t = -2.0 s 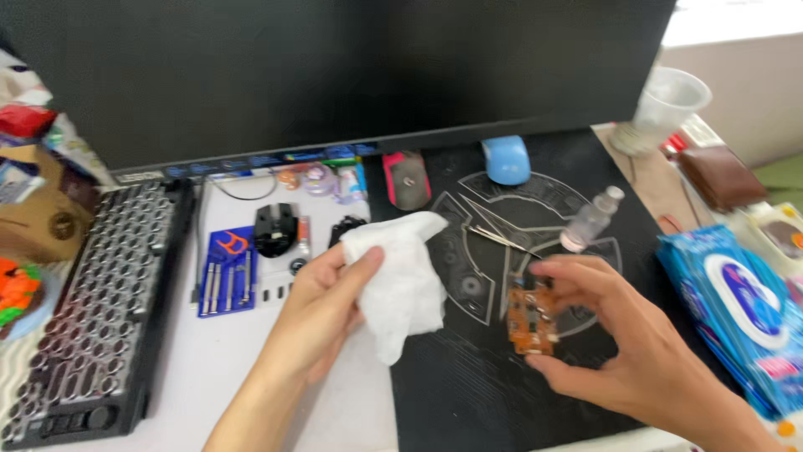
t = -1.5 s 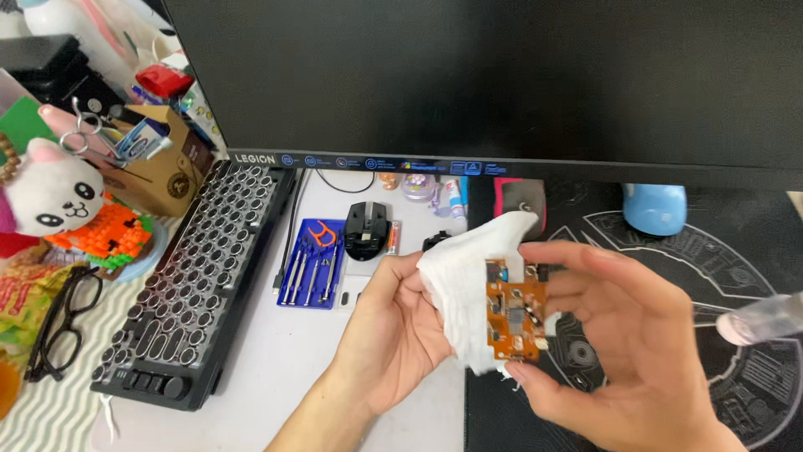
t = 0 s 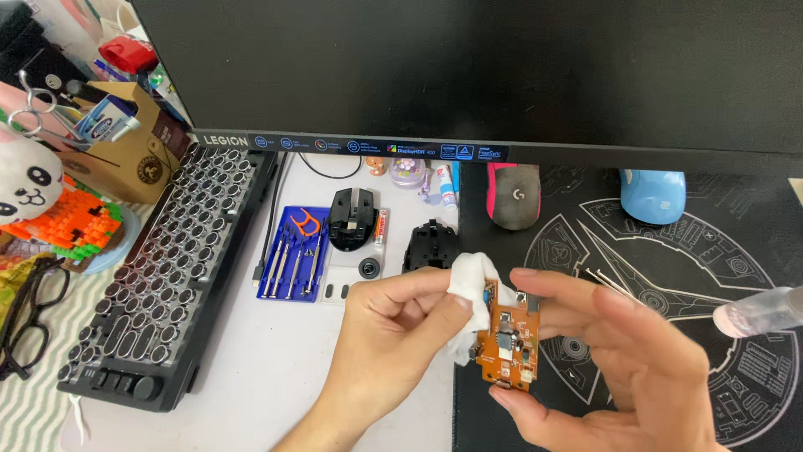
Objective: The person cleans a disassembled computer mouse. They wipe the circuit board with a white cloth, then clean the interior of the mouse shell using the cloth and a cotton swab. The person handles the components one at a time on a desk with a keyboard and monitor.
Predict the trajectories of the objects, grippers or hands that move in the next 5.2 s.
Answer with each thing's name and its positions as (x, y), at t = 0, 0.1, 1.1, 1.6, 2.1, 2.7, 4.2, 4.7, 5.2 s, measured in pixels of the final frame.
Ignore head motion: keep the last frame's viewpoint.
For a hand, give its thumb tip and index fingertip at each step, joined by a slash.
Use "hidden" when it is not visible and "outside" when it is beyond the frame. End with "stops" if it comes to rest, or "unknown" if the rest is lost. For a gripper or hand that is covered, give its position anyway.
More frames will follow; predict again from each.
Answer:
orange and green circuit board: (507, 336) (509, 337) (531, 316) (546, 316) (558, 348) (561, 342) (556, 329) (564, 359) (566, 325)
white cleaning cloth: (469, 296) (469, 301) (461, 302) (449, 290) (473, 307) (464, 317) (476, 340) (481, 343) (473, 344)
left hand: (468, 299)/(482, 280) (467, 301)/(481, 276) (452, 287)/(464, 276) (350, 250)/(449, 230) (491, 324)/(492, 333) (431, 286)/(456, 283) (482, 317)/(493, 301) (502, 334)/(509, 319) (462, 306)/(469, 287)
right hand: (496, 402)/(598, 305) (497, 411)/(602, 295) (509, 365)/(573, 349) (541, 374)/(643, 265) (591, 339)/(562, 277) (592, 334)/(557, 284) (545, 362)/(581, 283) (514, 376)/(562, 335) (563, 346)/(581, 300)

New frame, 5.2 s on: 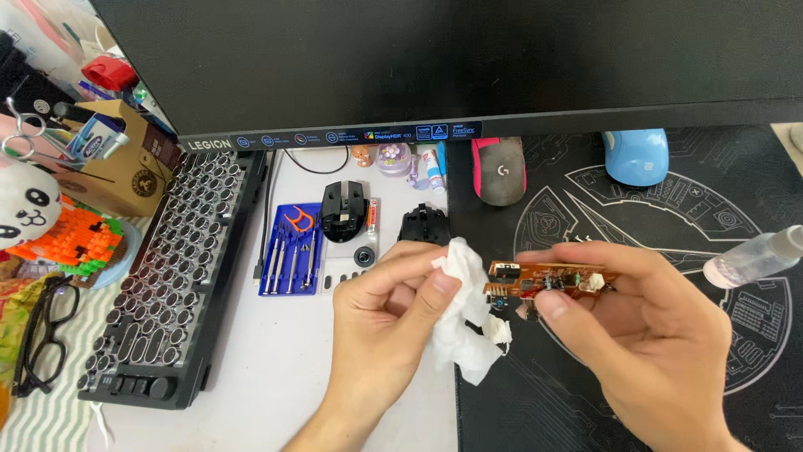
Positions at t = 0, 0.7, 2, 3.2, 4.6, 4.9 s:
orange and green circuit board: (547, 284) (537, 310) (536, 295) (547, 280) (579, 248) (596, 232)
white cleaning cloth: (462, 311) (450, 305) (449, 290) (489, 285) (457, 266) (499, 276)
left hand: (448, 277)/(454, 258) (480, 298)/(477, 275) (431, 260)/(448, 242) (478, 290)/(491, 278) (459, 274)/(444, 234) (456, 304)/(474, 289)
right hand: (546, 304)/(559, 258) (531, 308)/(536, 280) (547, 306)/(546, 283) (546, 283)/(546, 227) (611, 240)/(575, 189) (589, 249)/(586, 188)

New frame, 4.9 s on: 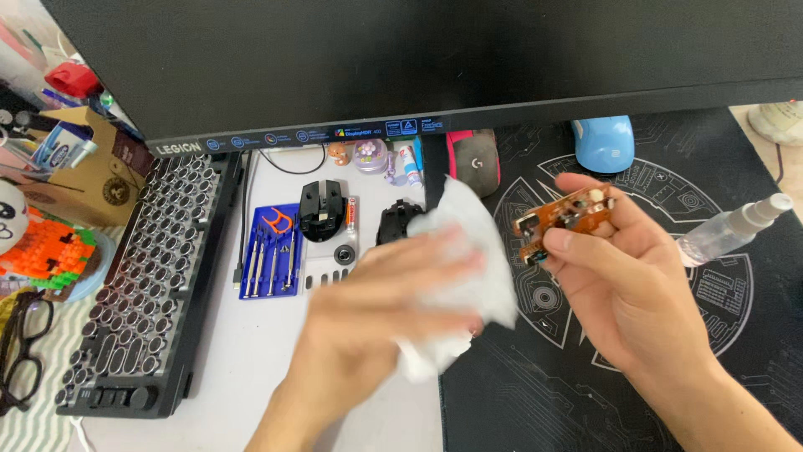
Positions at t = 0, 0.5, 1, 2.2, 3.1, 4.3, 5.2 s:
orange and green circuit board: (561, 222) (581, 288) (513, 264) (419, 262) (452, 300) (442, 315) (452, 338)
white cleaning cloth: (464, 270) (434, 289) (433, 264) (558, 253) (508, 301) (518, 314) (507, 322)
left hand: (424, 300)/(442, 284) (432, 291)/(421, 255) (381, 305)/(434, 253) (409, 258)/(418, 271) (429, 280)/(473, 287) (422, 294)/(448, 298) (440, 302)/(454, 317)
right hand: (554, 239)/(551, 181) (573, 298)/(566, 268) (507, 284)/(498, 232) (549, 226)/(573, 213) (484, 287)/(498, 276) (491, 314)/(482, 292) (506, 314)/(503, 298)

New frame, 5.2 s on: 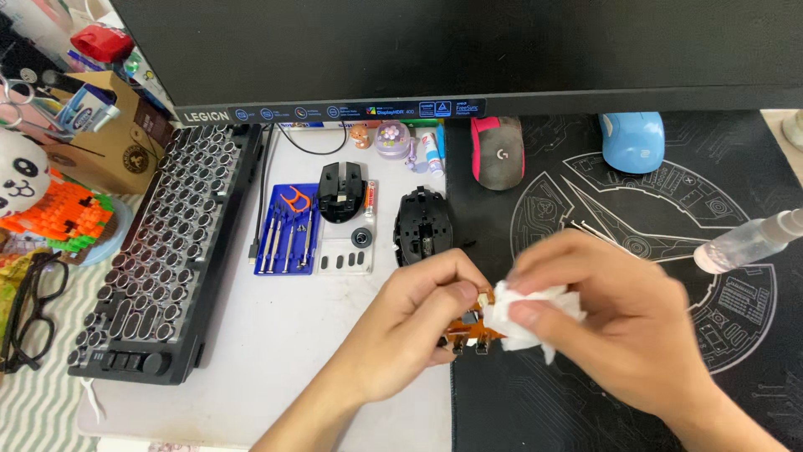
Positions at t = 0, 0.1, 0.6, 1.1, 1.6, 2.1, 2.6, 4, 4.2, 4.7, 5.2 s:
orange and green circuit board: (474, 326) (475, 326) (477, 333) (474, 332) (473, 335) (495, 257) (476, 256) (472, 264) (471, 264) (458, 253) (461, 254)
white cleaning cloth: (534, 314) (534, 311) (556, 289) (525, 325) (526, 324) (557, 290) (572, 271) (539, 286) (533, 285) (528, 271) (526, 279)
left hand: (464, 289)/(478, 305) (470, 289)/(478, 313) (474, 299)/(474, 327) (457, 281)/(469, 335) (455, 263)/(472, 331) (486, 308)/(487, 222) (434, 241)/(504, 243) (449, 246)/(493, 274) (449, 247)/(491, 274) (432, 233)/(465, 278) (432, 231)/(469, 277)
right hand: (533, 306)/(532, 289) (514, 311)/(514, 297) (557, 273)/(543, 256) (505, 323)/(494, 316) (496, 328)/(489, 315) (550, 265)/(537, 257) (545, 291)/(558, 236) (519, 290)/(506, 267) (513, 288)/(514, 252) (495, 291)/(482, 261) (506, 285)/(486, 261)

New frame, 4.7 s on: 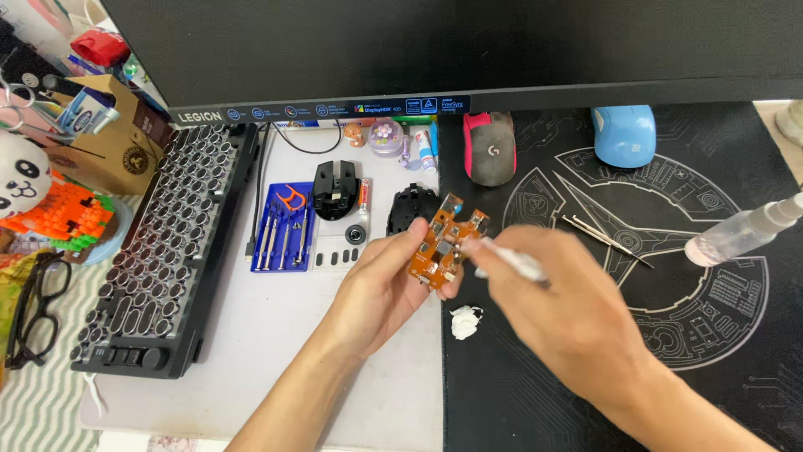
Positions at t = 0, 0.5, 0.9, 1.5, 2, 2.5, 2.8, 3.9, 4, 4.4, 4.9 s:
orange and green circuit board: (447, 245) (450, 245) (448, 229) (476, 248) (475, 247) (472, 248) (472, 247) (480, 269) (480, 269) (492, 276) (499, 291)
white cleaning cloth: (514, 261) (513, 269) (551, 249) (538, 260) (539, 264) (532, 270) (531, 270) (537, 272) (539, 271) (545, 277) (552, 272)
left hand: (422, 225)/(455, 270) (421, 223)/(458, 268) (422, 227)/(461, 200) (471, 282)/(485, 215) (469, 275)/(482, 210) (466, 280)/(480, 218) (466, 275)/(481, 216) (471, 289)/(492, 236) (471, 287)/(494, 234) (468, 288)/(504, 266) (481, 299)/(514, 274)
right hand: (483, 281)/(469, 251) (494, 275)/(473, 251) (533, 229)/(536, 219) (511, 261)/(494, 260) (513, 257)/(498, 259) (509, 268)/(487, 263) (510, 271)/(487, 262) (521, 274)/(489, 268) (516, 274)/(487, 272) (532, 253)/(526, 253) (509, 273)/(513, 246)

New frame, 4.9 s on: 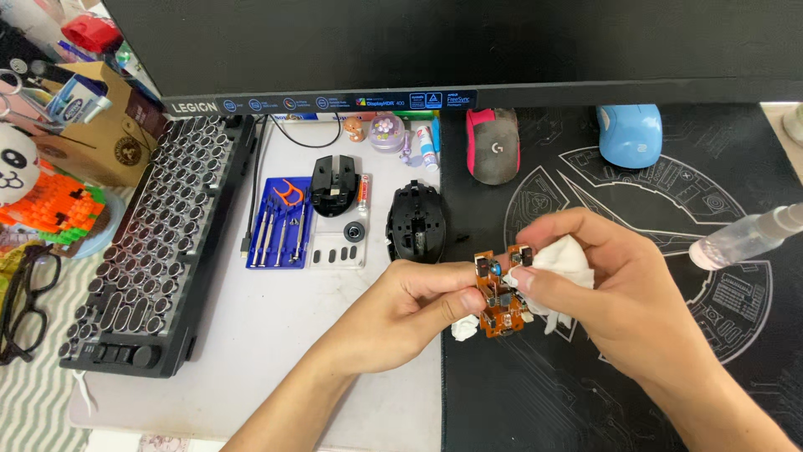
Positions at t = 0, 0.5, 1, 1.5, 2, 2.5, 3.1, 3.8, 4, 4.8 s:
orange and green circuit board: (502, 293) (488, 267) (453, 245) (465, 255) (466, 236) (479, 251) (483, 255) (468, 259) (463, 251) (467, 262)
white cleaning cloth: (556, 274) (591, 255) (557, 277) (535, 306) (560, 287) (540, 281) (533, 288) (529, 293) (539, 256) (612, 198)
left hand: (483, 301)/(517, 275) (464, 278)/(499, 237) (422, 255)/(473, 214) (437, 273)/(477, 222) (461, 277)/(445, 224) (478, 285)/(439, 253) (489, 290)/(452, 243) (462, 257)/(446, 266) (445, 239)/(439, 255) (420, 224)/(464, 246)
right hand: (512, 274)/(516, 246) (546, 252)/(557, 216) (554, 255)/(559, 244) (502, 292)/(520, 280) (540, 264)/(562, 248) (514, 262)/(496, 266) (522, 262)/(511, 263) (506, 272)/(504, 266) (538, 244)/(518, 220) (614, 204)/(599, 176)

